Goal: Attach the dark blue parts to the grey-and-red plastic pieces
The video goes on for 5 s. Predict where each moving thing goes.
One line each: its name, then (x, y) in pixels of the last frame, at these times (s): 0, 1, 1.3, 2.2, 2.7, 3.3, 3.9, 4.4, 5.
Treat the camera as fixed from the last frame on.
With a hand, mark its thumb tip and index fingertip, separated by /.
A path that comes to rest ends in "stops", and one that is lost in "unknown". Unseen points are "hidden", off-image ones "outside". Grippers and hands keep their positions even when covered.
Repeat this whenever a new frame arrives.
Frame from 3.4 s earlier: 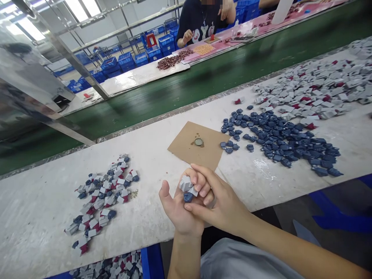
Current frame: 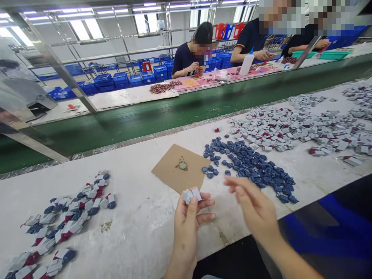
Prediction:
grey-and-red plastic piece: (192, 195) (174, 203) (161, 205) (157, 204) (157, 200) (160, 212) (159, 215) (166, 211) (200, 214)
dark blue plastic part: hidden (210, 175) (188, 175) (183, 164) (174, 172) (167, 200) (166, 205) (177, 204) (209, 217)
left hand: (196, 195)/(199, 191) (173, 204)/(171, 201) (161, 207)/(159, 206) (155, 205)/(154, 200) (157, 205)/(155, 202) (165, 212)/(160, 205) (164, 216)/(160, 209) (170, 213)/(167, 209) (202, 219)/(197, 214)
right hand: (236, 186)/(225, 180) (211, 177)/(211, 173) (188, 179)/(186, 174) (185, 165)/(181, 164) (174, 172)/(173, 168) (172, 200)/(165, 198) (172, 204)/(165, 204) (174, 189)/(165, 184) (183, 173)/(185, 205)

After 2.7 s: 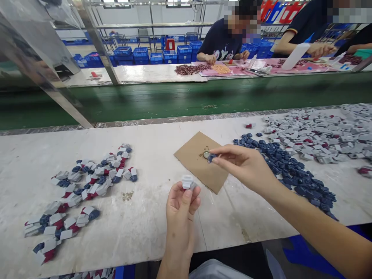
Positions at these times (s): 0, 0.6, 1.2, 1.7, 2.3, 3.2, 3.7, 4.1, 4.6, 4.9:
grey-and-red plastic piece: (188, 182) (198, 195) (200, 198) (203, 195) (245, 207) hidden hidden hidden hidden hidden
dark blue plastic part: (211, 157) (218, 185) (214, 189) (216, 191) (257, 213) hidden hidden hidden hidden hidden
grey-and-red plastic piece: hidden hidden hidden hidden hidden hidden (320, 168) (245, 200) (223, 197) (219, 197)
left hand: (190, 187)/(184, 184) (205, 197)/(195, 188) (208, 200)/(199, 192) (209, 199)/(203, 194) (249, 213)/(241, 206) unknown
right hand: (214, 158)/(209, 153) (223, 186)/(216, 182) (221, 190)/(215, 188) (230, 174)/(212, 167) (224, 160)/(225, 194) (353, 168)/(355, 166) (326, 176)/(324, 166) (293, 191)/(291, 175) (283, 178)/(280, 173) (271, 172)/(270, 172)

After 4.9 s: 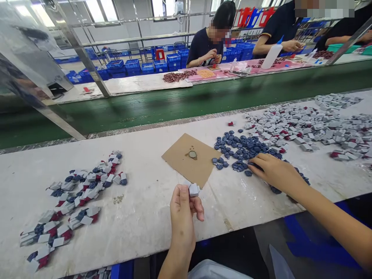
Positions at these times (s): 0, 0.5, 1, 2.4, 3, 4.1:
grey-and-red plastic piece: (194, 190) (201, 187) (186, 186) (175, 193) (177, 195) hidden
dark blue plastic part: hidden (222, 174) (206, 164) (192, 179) (189, 186) hidden
left hand: (185, 183)/(193, 195) (196, 195)/(198, 184) (186, 185)/(175, 177) (179, 189)/(173, 185) (182, 190)/(175, 187) unknown
right hand: (249, 165)/(250, 165) (219, 169)/(213, 169) (200, 163)/(200, 161) (186, 178)/(185, 176) (186, 182)/(184, 181) (224, 165)/(207, 196)

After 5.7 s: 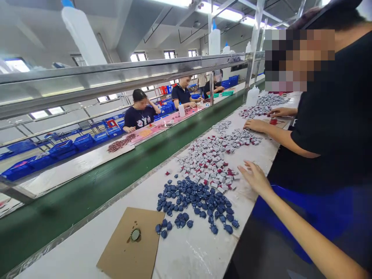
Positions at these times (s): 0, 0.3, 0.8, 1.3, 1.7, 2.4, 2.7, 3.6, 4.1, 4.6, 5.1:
grey-and-red plastic piece: hidden (231, 187) (165, 257) outside outside outside outside outside outside outside outside
dark blue plastic part: hidden hidden hidden hidden hidden (130, 247) (127, 241) (128, 242) (123, 246) (128, 243) outside
right hand: (235, 171)/(236, 164) (229, 189)/(229, 185) (170, 264)/(168, 251) (171, 231)/(170, 220) (166, 235)/(163, 233) (130, 250)/(130, 247) (124, 245)/(127, 240) (128, 245)/(128, 246) (124, 246)/(123, 247) (131, 241)/(124, 240) outside

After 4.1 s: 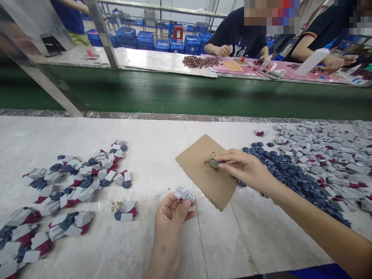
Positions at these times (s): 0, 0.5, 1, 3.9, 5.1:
grey-and-red plastic piece: (185, 195) (186, 198) (190, 206) hidden hidden
dark blue plastic part: (217, 162) (215, 162) (210, 192) hidden hidden
left hand: (190, 196)/(187, 195) (193, 199)/(186, 197) (200, 208)/(191, 205) (286, 236)/(269, 217) (200, 206)/(192, 202)
right hand: (222, 163)/(214, 162) (220, 163)/(210, 156) (216, 195)/(204, 187) (361, 207)/(341, 201) (268, 182)/(261, 172)

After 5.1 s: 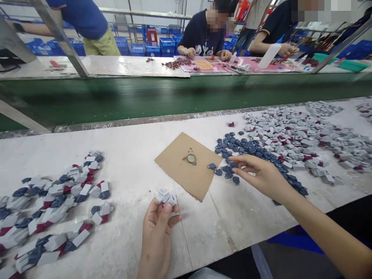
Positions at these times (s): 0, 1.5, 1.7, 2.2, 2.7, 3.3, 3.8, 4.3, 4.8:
grey-and-red plastic piece: (167, 198) (169, 206) (169, 206) (171, 215) (177, 222) (188, 219) (205, 241) (198, 219) (185, 213)
dark blue plastic part: (232, 164) (176, 197) (176, 197) (176, 205) (182, 210) (199, 212) (204, 215) (210, 217) (188, 229)
left hand: (171, 202)/(168, 200) (177, 207)/(171, 205) (177, 207)/(171, 207) (176, 212)/(171, 210) (181, 217)/(175, 216) (192, 216)/(187, 216) (196, 236)/(205, 229) (203, 223)/(200, 219) (167, 218)/(195, 213)
right hand: (234, 168)/(229, 160) (180, 198)/(175, 194) (181, 196)/(176, 198) (189, 207)/(185, 220) (191, 213)/(189, 227) (172, 164)/(164, 190) (179, 177)/(180, 215) (187, 168)/(176, 199) (195, 177)/(171, 192)

